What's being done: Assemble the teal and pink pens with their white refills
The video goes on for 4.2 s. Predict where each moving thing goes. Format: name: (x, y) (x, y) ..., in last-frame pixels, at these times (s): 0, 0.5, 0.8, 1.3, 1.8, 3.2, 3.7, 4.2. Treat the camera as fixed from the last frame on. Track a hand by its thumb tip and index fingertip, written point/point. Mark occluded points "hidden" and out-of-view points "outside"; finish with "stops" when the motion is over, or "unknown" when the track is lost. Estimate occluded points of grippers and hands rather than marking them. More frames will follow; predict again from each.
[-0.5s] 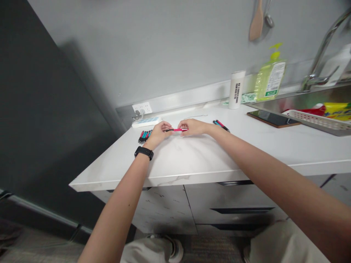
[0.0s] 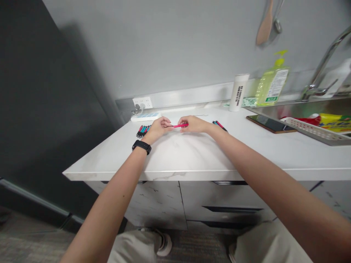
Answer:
pink pen with black ends: (177, 126) (177, 123) (177, 125) (197, 108) (209, 114) hidden (222, 126) (222, 126)
left hand: (175, 130)/(170, 124) (175, 127)/(170, 124) (174, 128)/(168, 123) (174, 123)/(172, 131) (174, 127)/(170, 137) stops
right hand: (180, 131)/(179, 129) (180, 124)/(179, 124) (179, 125)/(180, 129) (195, 97)/(195, 105) (207, 111)/(207, 109) unknown

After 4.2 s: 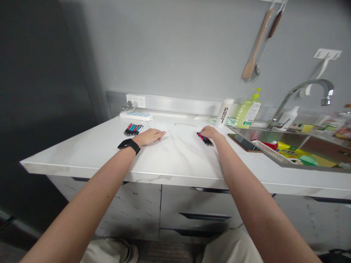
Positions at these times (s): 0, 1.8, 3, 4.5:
white pen barrel: hidden hidden (144, 129) (170, 131)
left hand: (166, 133)/(159, 141) (141, 127)/(137, 129) (144, 134)/(139, 133) (161, 131)/(159, 132)
right hand: (202, 135)/(201, 136) (202, 132)/(201, 130) (202, 133)/(201, 132) (172, 132)/(172, 135)

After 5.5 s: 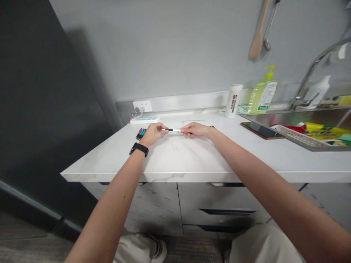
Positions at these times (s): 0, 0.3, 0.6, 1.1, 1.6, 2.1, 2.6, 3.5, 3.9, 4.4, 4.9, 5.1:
white pen barrel: (177, 131) (178, 132) (178, 131) (179, 131) (179, 130) (181, 131) (181, 132) (181, 132) (180, 128) (182, 128) (189, 131) (189, 130)
left hand: (169, 132)/(167, 131) (169, 132)/(167, 131) (169, 131)/(167, 131) (170, 126)/(166, 135) (172, 132)/(170, 130) (174, 132)/(171, 133) (174, 134)/(171, 137) (173, 133)/(170, 137) (172, 132)/(172, 135) (171, 136)/(173, 136) stops
right hand: (180, 132)/(179, 134) (180, 131)/(179, 137) (181, 131)/(179, 135) (178, 132)/(179, 136) (180, 135)/(181, 134) (183, 135)/(181, 132) (184, 136)/(182, 133) (183, 136)/(182, 133) (181, 131)/(180, 129) (185, 127)/(186, 124) (189, 129)/(188, 124) (190, 128)/(189, 123)

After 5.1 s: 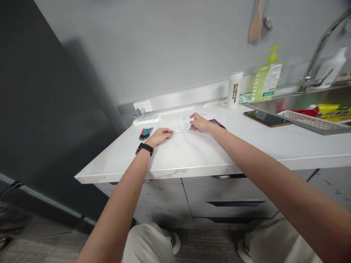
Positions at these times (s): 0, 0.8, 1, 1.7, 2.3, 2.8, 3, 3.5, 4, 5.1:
white pen barrel: (190, 126) (187, 127) (187, 128) (181, 123) (187, 118) (187, 119) (185, 119) (188, 120) (185, 126) (189, 129)
white pen refill: (177, 131) (177, 129) (176, 129) (176, 128) (183, 122) (183, 125) (181, 125) (190, 127) (183, 128) hidden
right hand: (191, 124)/(189, 119) (193, 128)/(189, 126) (193, 130)/(189, 129) (177, 127)/(176, 127) (184, 117)/(186, 118) (184, 119)/(186, 119) (182, 120)/(183, 120) (184, 123)/(183, 121) (184, 131)/(181, 130) (185, 131)/(185, 131)

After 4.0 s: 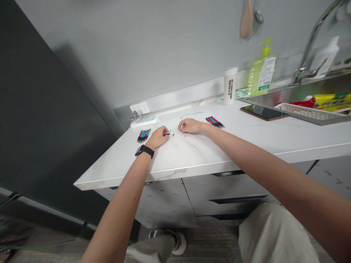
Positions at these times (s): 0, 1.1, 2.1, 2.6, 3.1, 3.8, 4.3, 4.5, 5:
left hand: (167, 137)/(168, 134) (174, 136)/(175, 136) (169, 136)/(170, 133) (170, 136)/(171, 133) (174, 137)/(176, 135) (171, 137)/(172, 135) (168, 135)/(169, 134) (170, 135)/(171, 134) (173, 137)/(174, 134)

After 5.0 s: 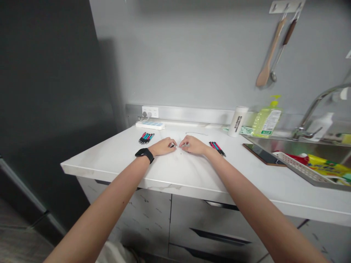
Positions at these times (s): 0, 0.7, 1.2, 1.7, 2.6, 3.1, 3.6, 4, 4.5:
left hand: (176, 149)/(176, 147) (175, 148)/(176, 148) (175, 149)/(175, 146) (176, 148)/(176, 146) (175, 145)/(177, 146) (178, 144)/(178, 144) (173, 141)/(172, 138) (174, 146)/(174, 144) (179, 149)/(176, 147)

